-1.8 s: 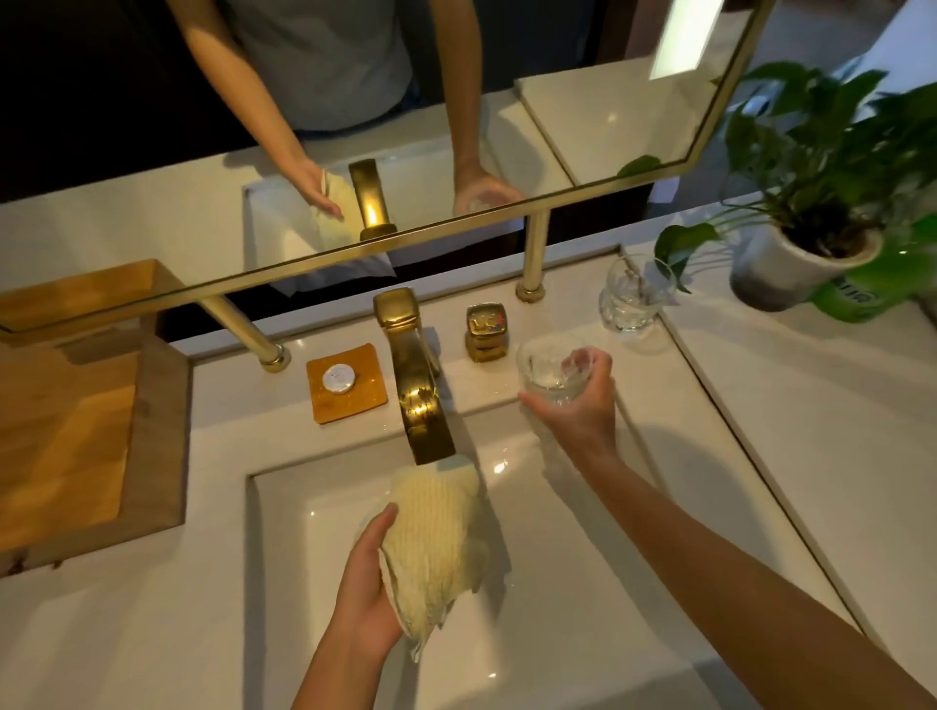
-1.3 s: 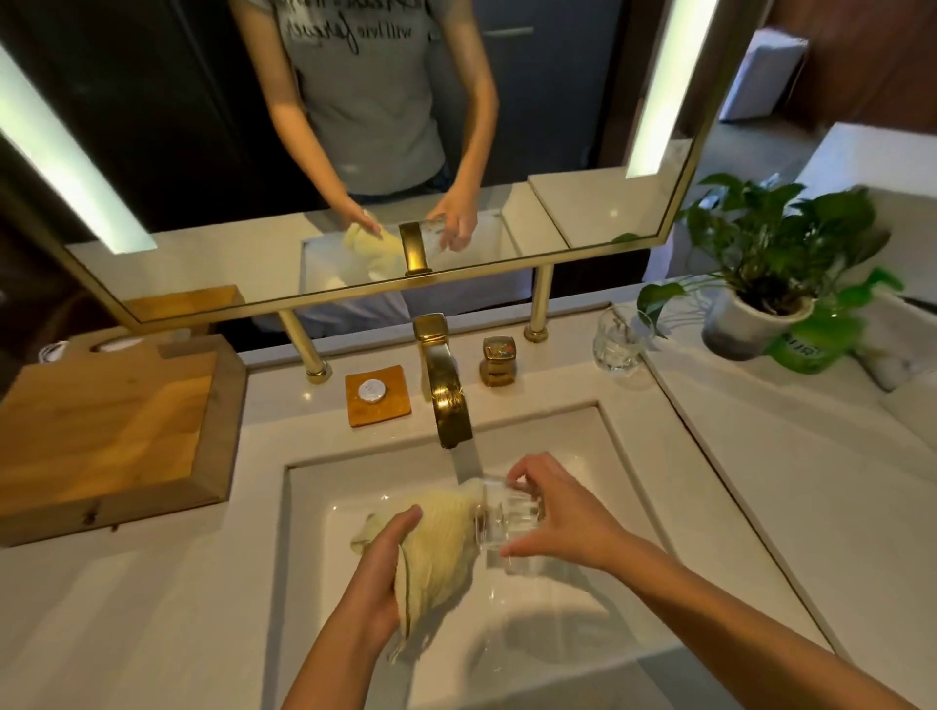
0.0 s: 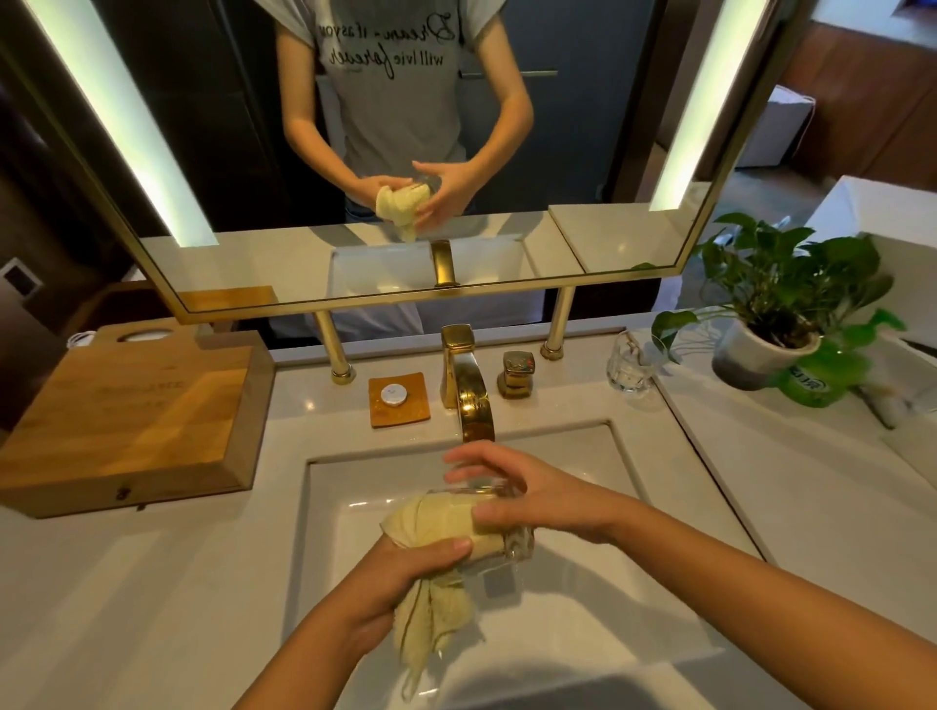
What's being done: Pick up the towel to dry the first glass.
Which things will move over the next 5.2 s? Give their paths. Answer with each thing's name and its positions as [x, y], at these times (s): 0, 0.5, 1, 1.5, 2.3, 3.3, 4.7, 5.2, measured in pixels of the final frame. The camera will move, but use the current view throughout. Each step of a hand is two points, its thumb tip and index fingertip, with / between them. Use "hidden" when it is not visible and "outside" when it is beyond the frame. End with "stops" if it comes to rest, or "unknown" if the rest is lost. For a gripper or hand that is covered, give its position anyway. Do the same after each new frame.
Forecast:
yellow towel: [436, 556] [432, 540] [408, 507] [382, 494] [399, 490] [394, 500] [287, 640] [317, 610]
clear drinking glass: [490, 527] [483, 528] [452, 537] [462, 508] [451, 484] [458, 510] [334, 526] [270, 504]
left hand: [480, 554]/[480, 503] [499, 596]/[501, 514] [462, 536]/[468, 497] [387, 474]/[390, 461] [489, 519]/[463, 471] [481, 553]/[454, 512] [336, 606]/[334, 556] [310, 563]/[314, 549]
right hand: [462, 518]/[440, 460] [468, 527]/[442, 488] [434, 553]/[413, 464] [427, 515]/[447, 448] [417, 474]/[447, 490] [412, 481]/[423, 532] [267, 569]/[308, 580] [211, 542]/[261, 538]

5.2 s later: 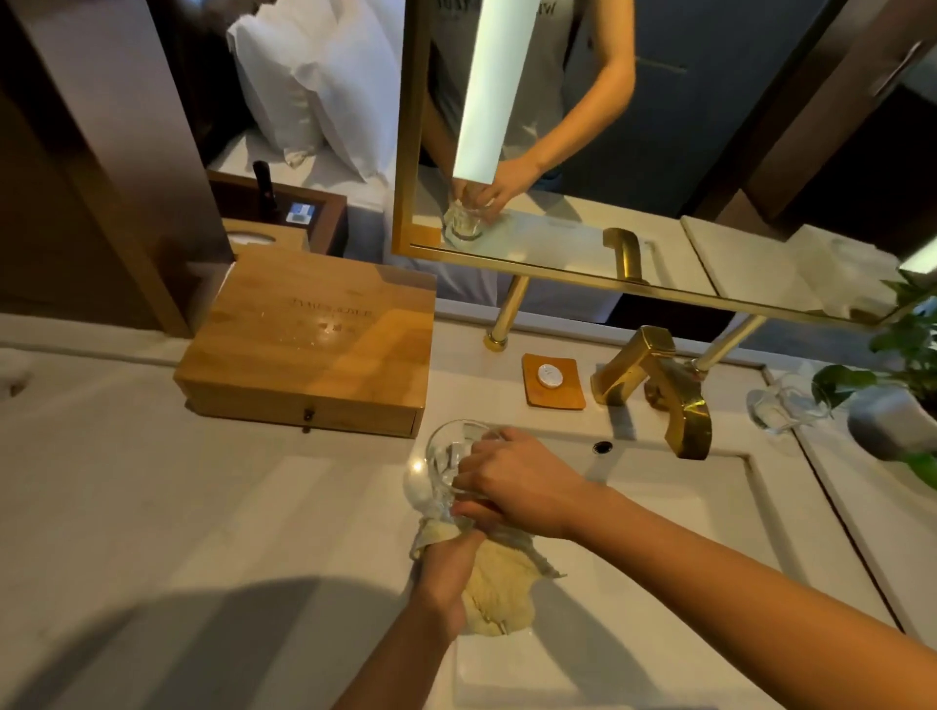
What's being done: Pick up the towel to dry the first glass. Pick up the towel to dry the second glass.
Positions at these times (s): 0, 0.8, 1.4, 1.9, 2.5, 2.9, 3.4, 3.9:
yellow towel: [495, 580] [517, 602] [614, 575] [723, 545] [709, 497] [699, 512] [678, 545] [708, 560]
clear drinking glass: [458, 464] [393, 479] stops
clear drinking glass: [783, 404] [783, 404] [783, 404] [783, 404] [783, 404] [799, 454] [770, 539] [739, 556]
left hand: [489, 532]/[486, 517] [513, 554]/[520, 568] [622, 569]/[615, 541] [737, 550]/[720, 533] [722, 491]/[689, 488] [707, 504]/[680, 500] [683, 543]/[667, 528] [741, 568]/[706, 537]
right hand: [444, 497]/[471, 500] [405, 494]/[406, 475] [658, 525]/[614, 515] [753, 514]/[743, 511] [761, 404]/[822, 394] [778, 453]/[830, 447] [767, 560]/[752, 487] [744, 598]/[705, 501]

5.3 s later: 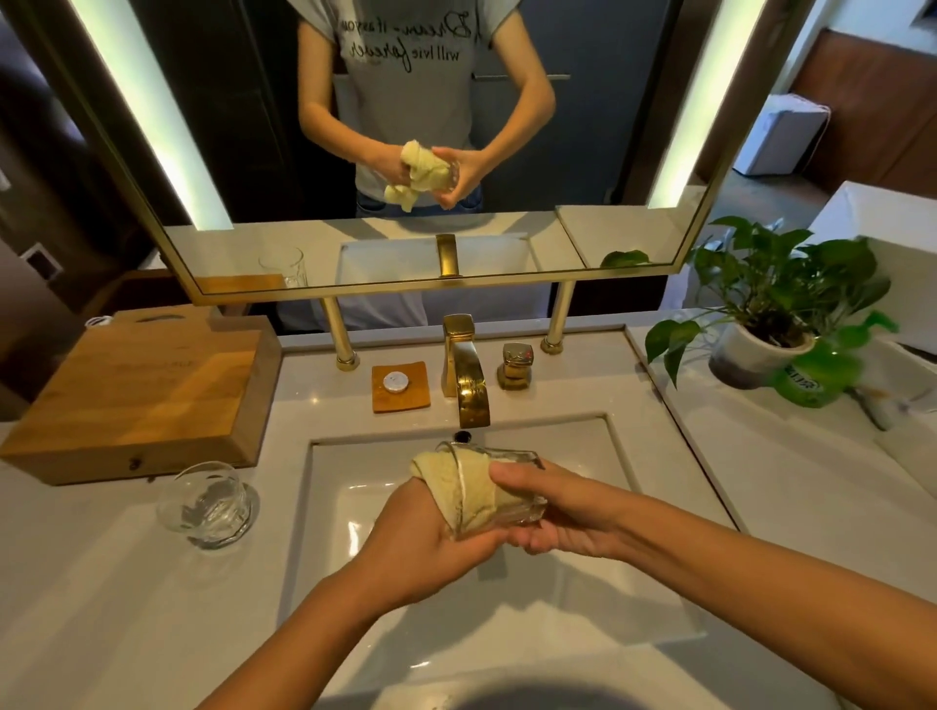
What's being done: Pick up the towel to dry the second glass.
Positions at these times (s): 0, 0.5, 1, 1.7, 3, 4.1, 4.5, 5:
yellow towel: [460, 487] [427, 533] [443, 473] [418, 468] [420, 569] outside [68, 708] [13, 643]
clear drinking glass: [495, 490] [467, 490] [481, 475] [485, 490] [422, 495] [202, 574] [221, 584] [224, 589]
left hand: [515, 521]/[511, 465] [443, 482]/[479, 469] [502, 502]/[490, 462] [471, 457]/[462, 444] [435, 516]/[448, 482] [157, 663]/[177, 644] [51, 656]/[74, 638] outside/[15, 574]
right hand: [485, 478]/[460, 491] [455, 534]/[433, 444] [468, 432]/[453, 449] [462, 471]/[454, 419] [401, 443]/[414, 487] [157, 633]/[209, 606] [196, 634]/[222, 617] [115, 584]/[149, 610]

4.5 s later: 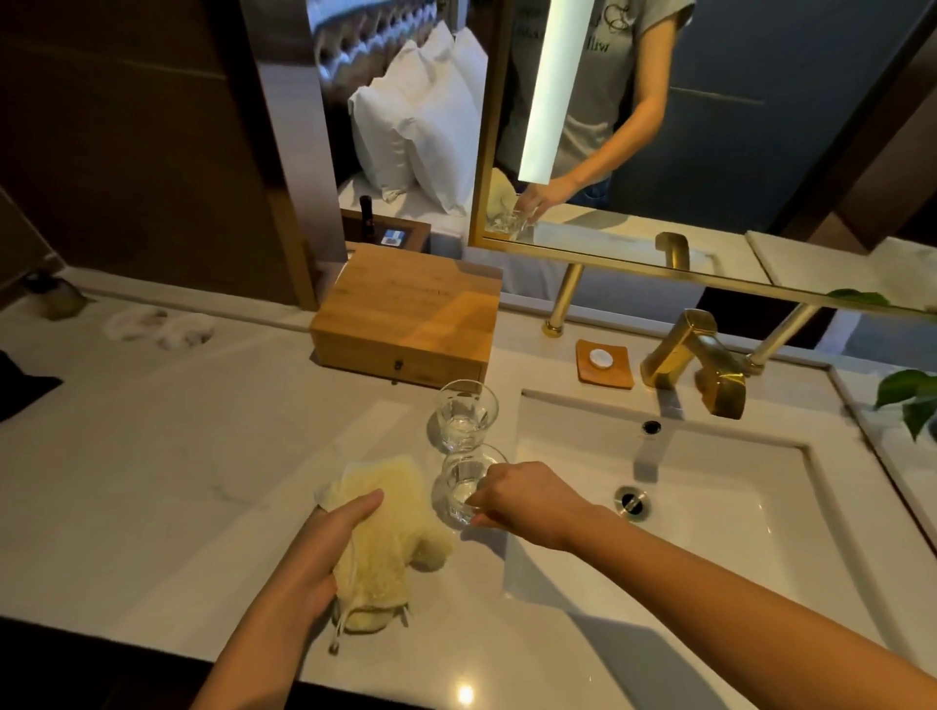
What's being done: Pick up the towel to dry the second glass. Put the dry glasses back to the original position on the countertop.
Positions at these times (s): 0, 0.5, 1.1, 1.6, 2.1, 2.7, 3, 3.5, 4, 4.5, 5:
yellow towel: [381, 539] [393, 471] [453, 363] [436, 297] [441, 297] [437, 306] stops
clear drinking glass: [464, 416] [464, 416] [464, 416] [464, 416] [464, 416] [464, 416] [464, 416] [464, 416] [463, 417] [456, 418] [381, 412]
clear drinking glass: [471, 485] [473, 490] [473, 490] [473, 490] [473, 490] [473, 490] [473, 490] [473, 490] [471, 482] [465, 482] [326, 453]
left hand: [386, 493]/[385, 487] [382, 427]/[401, 419] [450, 333]/[476, 325] [424, 259]/[434, 259] [437, 282]/[425, 237] [438, 314]/[417, 275] [436, 319]/[414, 287] [473, 418]/[432, 363] [512, 504]/[451, 429] [499, 505]/[469, 439] [344, 475]/[337, 417]
right hand: [468, 517]/[479, 512] [486, 450]/[476, 482] [507, 305]/[451, 328] [465, 282]/[470, 265] [454, 297]/[473, 267] [461, 313]/[471, 287] [462, 320]/[474, 296] [494, 417]/[477, 368] [466, 450]/[441, 372] [473, 447]/[434, 391] [387, 439]/[359, 378]

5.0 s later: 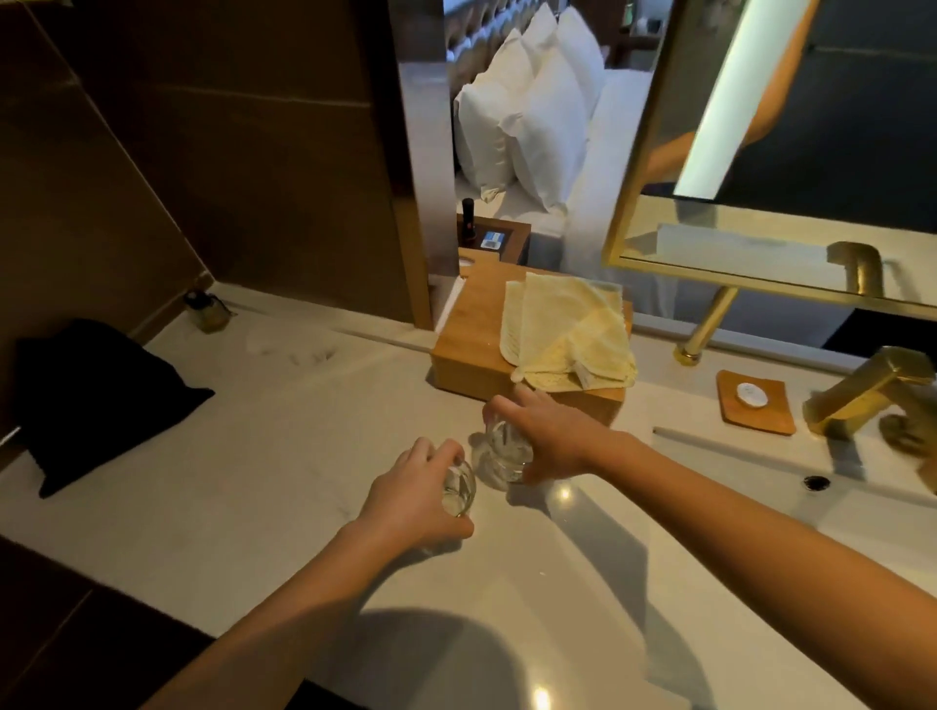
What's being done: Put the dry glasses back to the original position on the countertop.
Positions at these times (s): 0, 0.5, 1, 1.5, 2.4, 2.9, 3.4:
clear drinking glass: [507, 451] [324, 393] [295, 380] [310, 386] [301, 327] stops
clear drinking glass: [449, 489] [249, 405] [238, 395] [242, 400] [245, 314] [264, 321] [263, 323]
left hand: [473, 522]/[463, 456] [255, 426]/[260, 381] [246, 412]/[247, 374] [246, 432]/[258, 397] [252, 302]/[241, 275] [271, 328]/[246, 298] [272, 332]/[243, 301]
right hand: [514, 483]/[485, 413] [318, 428]/[310, 364] [279, 411]/[301, 332] [280, 407]/[326, 374] [306, 332]/[318, 302] [298, 338]/[293, 310] [297, 341]/[291, 304]

